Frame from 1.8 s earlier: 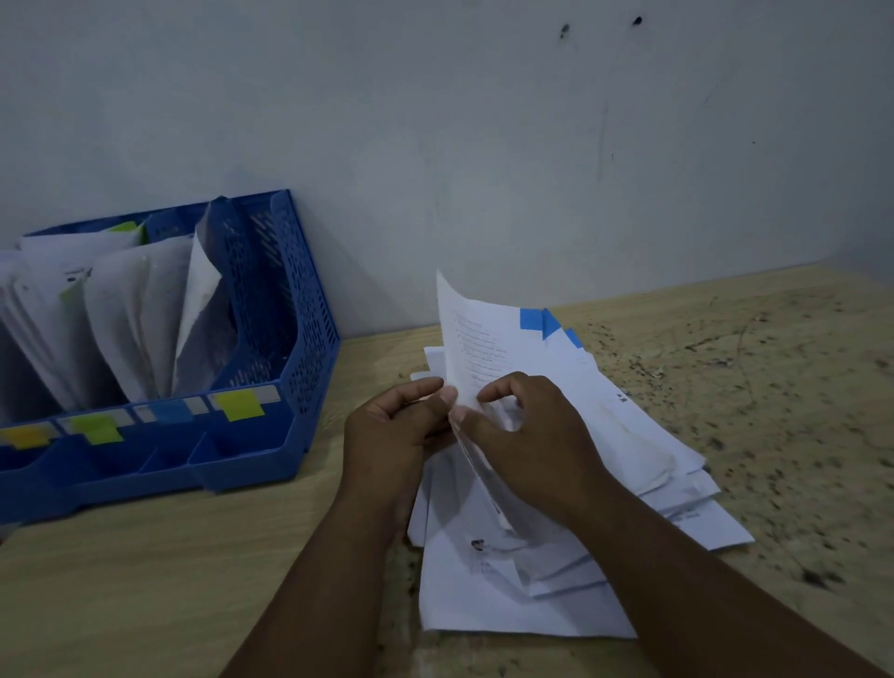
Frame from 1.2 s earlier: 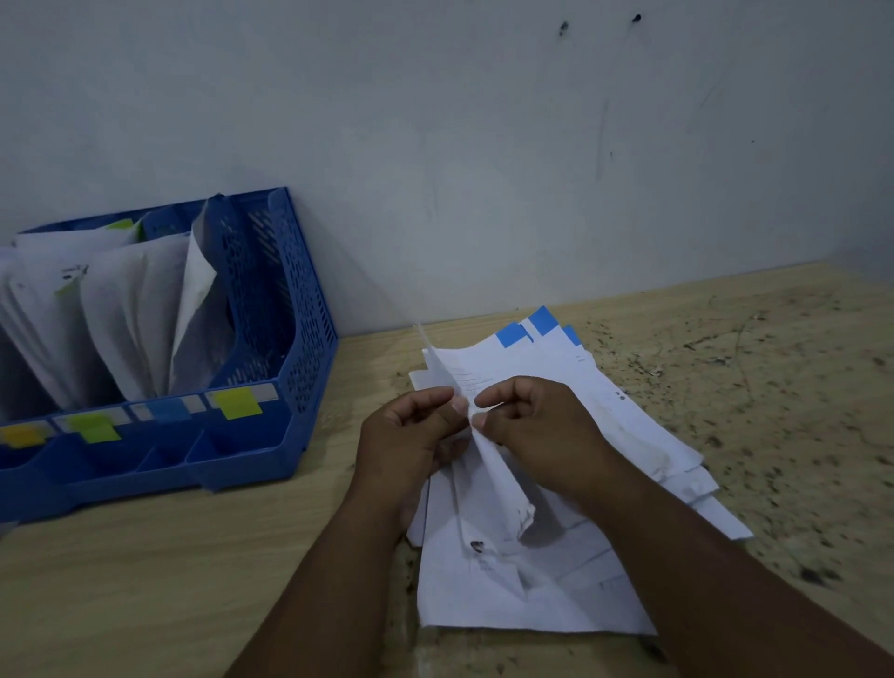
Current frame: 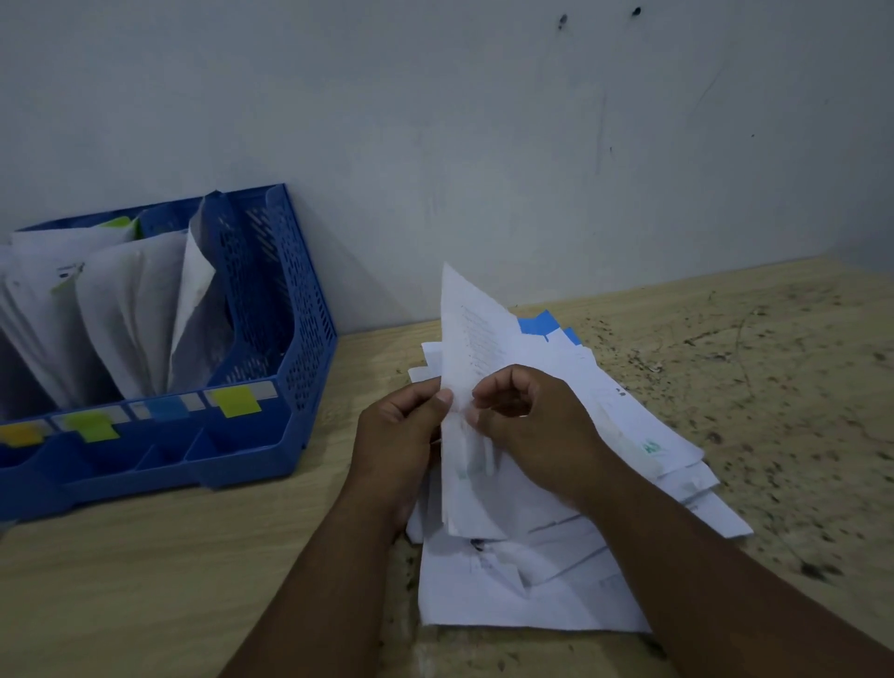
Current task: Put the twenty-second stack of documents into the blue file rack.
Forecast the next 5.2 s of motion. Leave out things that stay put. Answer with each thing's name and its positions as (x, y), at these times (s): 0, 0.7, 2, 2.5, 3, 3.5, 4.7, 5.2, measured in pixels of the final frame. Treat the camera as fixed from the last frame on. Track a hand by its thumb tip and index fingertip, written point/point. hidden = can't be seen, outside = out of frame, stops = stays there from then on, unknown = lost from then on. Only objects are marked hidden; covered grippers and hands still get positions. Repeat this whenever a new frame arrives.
blue-tabbed document with red writing: (503, 419) (473, 376) (406, 304) (230, 299) (117, 262) (125, 229) (169, 277) (160, 297)
left hand: (450, 396)/(462, 385) (400, 376)/(395, 362) (360, 346)/(364, 339) (167, 292)/(146, 273) (93, 314)/(51, 247) (103, 272)/(119, 283) (116, 306)/(125, 329) (120, 336)/(120, 349)
right hand: (467, 413)/(477, 398) (543, 372)/(558, 344) (498, 255)/(495, 231) (298, 284)/(338, 235) (159, 300)/(188, 260) (128, 280)/(155, 279) (144, 280)/(182, 271) (159, 331)/(173, 303)

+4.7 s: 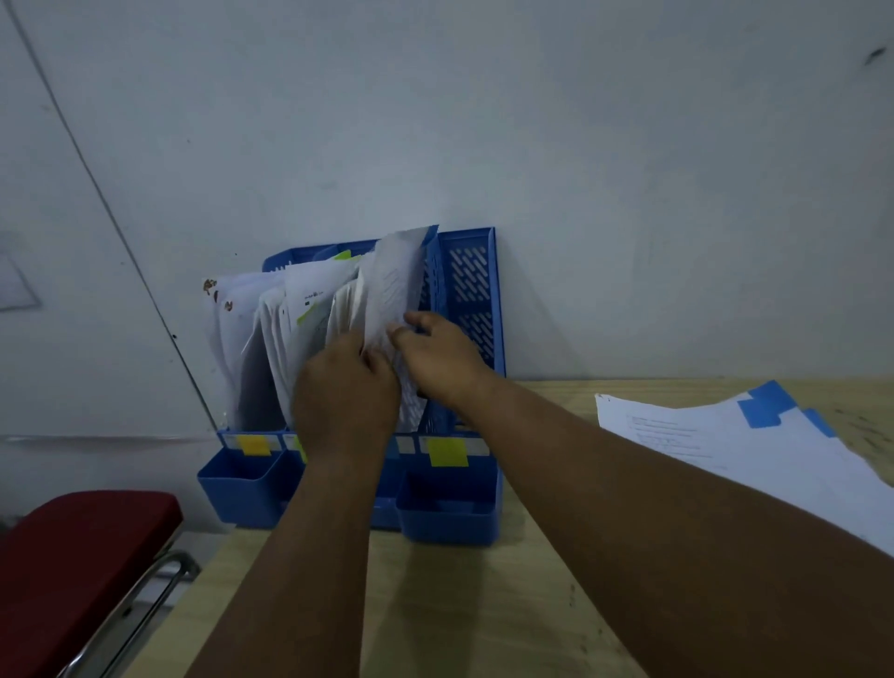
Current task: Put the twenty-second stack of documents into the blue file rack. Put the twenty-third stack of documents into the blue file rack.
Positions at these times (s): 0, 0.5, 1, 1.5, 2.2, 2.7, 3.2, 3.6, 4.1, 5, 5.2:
blue-tabbed document with red writing: (391, 315) (377, 331) (387, 338) (387, 338) (387, 338) (387, 338) (387, 338) (387, 338) hidden hidden hidden
blue-tabbed document with word-search grid: (747, 468) (747, 468) (747, 468) (747, 468) (738, 511) (714, 496) (657, 471) (573, 406) (407, 302) (397, 276) (407, 313)
left hand: (364, 344)/(369, 368) (353, 370)/(351, 382) (402, 365)/(344, 354) (655, 488)/(634, 480) (670, 512)/(631, 466) (654, 508)/(669, 474) (657, 522)/(652, 479) (560, 439)/(553, 416) (388, 350)/(366, 307) (365, 327)/(355, 291) (387, 346)/(384, 346)
right hand: (385, 320)/(404, 310) (386, 369)/(391, 340) (409, 383)/(406, 357) (697, 494)/(691, 457) (784, 549)/(794, 499) (800, 533)/(824, 471) (792, 513)/(795, 459) (728, 493)/(740, 426) (561, 415)/(563, 362) (483, 394)/(488, 349) (491, 391)/(495, 350)

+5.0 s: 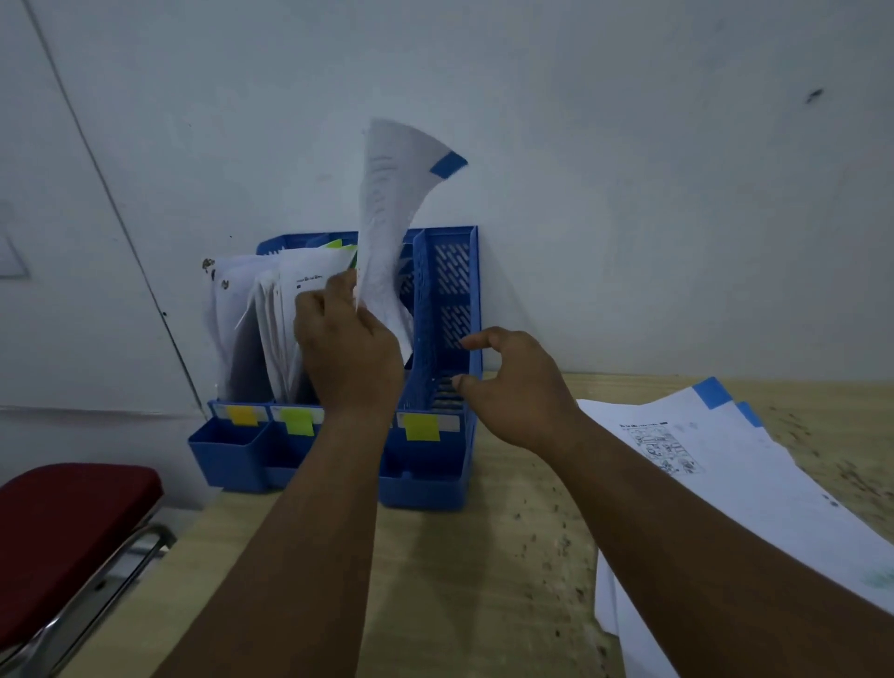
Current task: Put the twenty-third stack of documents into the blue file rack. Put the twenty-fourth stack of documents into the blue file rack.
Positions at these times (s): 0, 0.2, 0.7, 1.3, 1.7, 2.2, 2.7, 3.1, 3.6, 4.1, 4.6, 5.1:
blue-tabbed document with word-search grid: (384, 266) (392, 300) (380, 306) (372, 328) stops
blue-tabbed document with small picture grid: (733, 496) (733, 496) (733, 496) (733, 496) (733, 496) (733, 496) (733, 496) (739, 500) (743, 501) (744, 501) (754, 500) (719, 463)
left hand: (352, 309)/(345, 276) (371, 328)/(369, 328) (349, 329)/(353, 359) (344, 356)/(346, 387) (359, 360)/(347, 379) (570, 424)/(565, 433) (664, 499)/(641, 465) (672, 500)/(648, 450) (637, 498)/(637, 467) (639, 495)/(634, 463) (648, 485)/(640, 455) (677, 451)/(671, 507)
right hand: (456, 374)/(463, 335) (462, 372)/(468, 336) (469, 373)/(474, 339) (477, 381)/(482, 344) (484, 385)/(490, 350) (643, 449)/(652, 413) (699, 504)/(704, 467) (685, 508)/(705, 477) (666, 554)/(683, 499) (663, 561)/(673, 503) (672, 543)/(700, 523) (666, 504)/(687, 525)

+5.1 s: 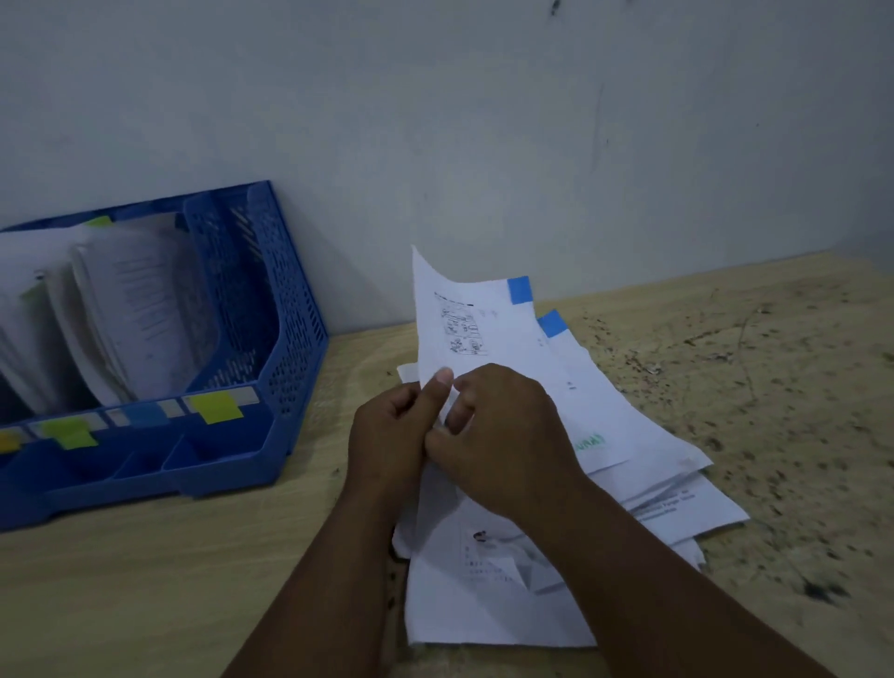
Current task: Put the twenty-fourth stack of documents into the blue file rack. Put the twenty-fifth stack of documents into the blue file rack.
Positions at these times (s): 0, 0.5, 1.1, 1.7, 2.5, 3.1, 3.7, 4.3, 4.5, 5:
blue-tabbed document with small picture grid: (503, 375) (450, 340) (355, 287) outside (145, 270) (166, 274) (156, 291) (144, 296) stops
left hand: (448, 372)/(447, 425) (390, 367)/(400, 353) (318, 346)/(323, 329) outside (104, 307)/(110, 320) (153, 302)/(155, 338) (111, 322)/(119, 363) (153, 312)/(80, 309) (289, 321)/(269, 335) (444, 422)/(442, 409)
right hand: (436, 424)/(456, 438) (463, 382)/(487, 354) (426, 337)/(411, 299) (240, 333)/(250, 273) (256, 333)/(257, 285) (274, 336)/(276, 290) (274, 344)/(277, 299) (343, 377)/(347, 332) (397, 394)/(402, 347) (456, 461)/(473, 413)

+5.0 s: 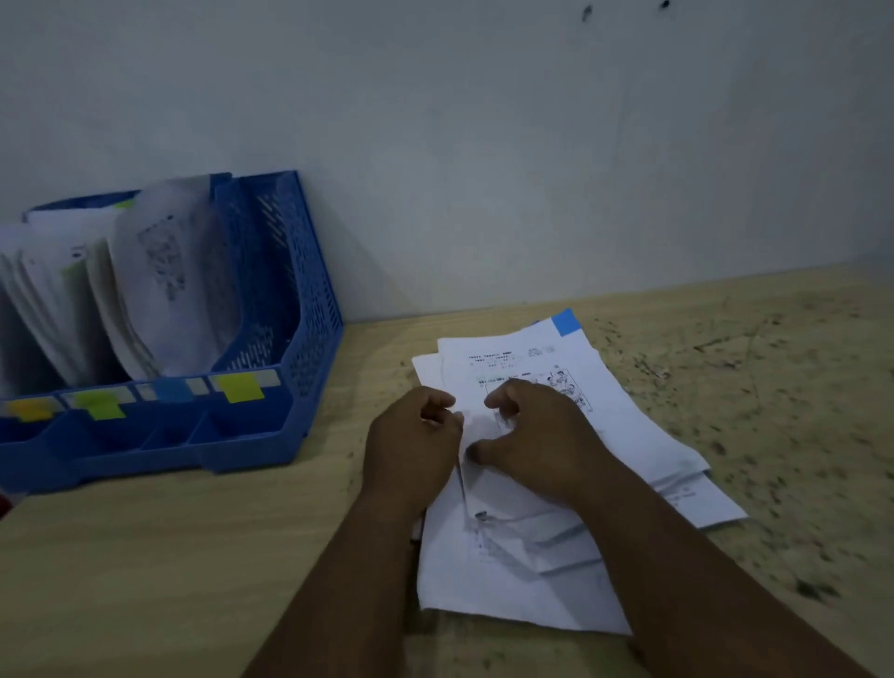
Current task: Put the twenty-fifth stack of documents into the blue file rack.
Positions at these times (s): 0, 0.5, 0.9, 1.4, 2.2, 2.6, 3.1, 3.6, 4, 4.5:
blue-tabbed worksheet with comic panels: (552, 408) (552, 408) (550, 410) (534, 389) (439, 338) (427, 338) (298, 270) (81, 225) (171, 240) (183, 258)
left hand: (456, 413)/(455, 400) (456, 404)/(452, 393) (479, 410)/(461, 391) (471, 383)/(475, 411) (390, 372)/(393, 360) (398, 365)/(390, 357) (233, 299)/(231, 289) outside/(12, 244) (116, 283)/(110, 264) (157, 306)/(160, 311)
right hand: (467, 451)/(485, 406) (450, 473)/(474, 422) (461, 450)/(487, 456) (453, 421)/(473, 436) (494, 385)/(507, 350) (490, 393)/(489, 338) (377, 351)/(388, 276) (231, 325)/(246, 260) (242, 337)/(244, 287) (246, 327)/(252, 278)

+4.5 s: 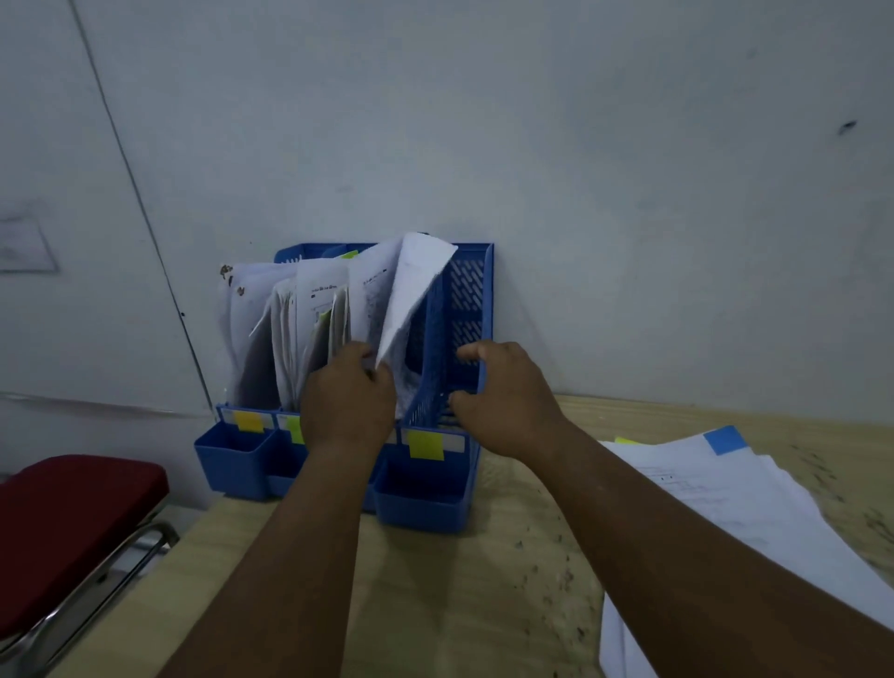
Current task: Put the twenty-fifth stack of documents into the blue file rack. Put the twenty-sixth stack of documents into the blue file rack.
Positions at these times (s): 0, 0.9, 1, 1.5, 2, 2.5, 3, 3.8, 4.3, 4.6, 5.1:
blue-tabbed worksheet with comic panels: (398, 315) (392, 310) (392, 309) (377, 295) (383, 316) (381, 326) (386, 324) (395, 337) stops
blue-tabbed text document with green stamp: (747, 534) (747, 534) (747, 534) (747, 534) (747, 534) (747, 534) (747, 534) (747, 534) (747, 534) (705, 539) (713, 540)
left hand: (379, 357)/(376, 360) (351, 341)/(364, 354) (366, 335)/(361, 369) (344, 324)/(357, 343) (343, 315)/(348, 328) (341, 335)/(342, 350) (367, 325)/(347, 339) (612, 521)/(619, 515) (630, 529)/(626, 518) (632, 530)/(630, 521) (659, 529)/(660, 513)
right hand: (452, 392)/(459, 345) (343, 394)/(361, 395) (334, 397)/(350, 396) (345, 386)/(361, 377) (341, 393)/(367, 397) (348, 397)/(359, 412) (369, 377)/(378, 364) (667, 566)/(691, 531) (664, 587)/(688, 567) (651, 561)/(682, 555) (673, 542)/(682, 569)

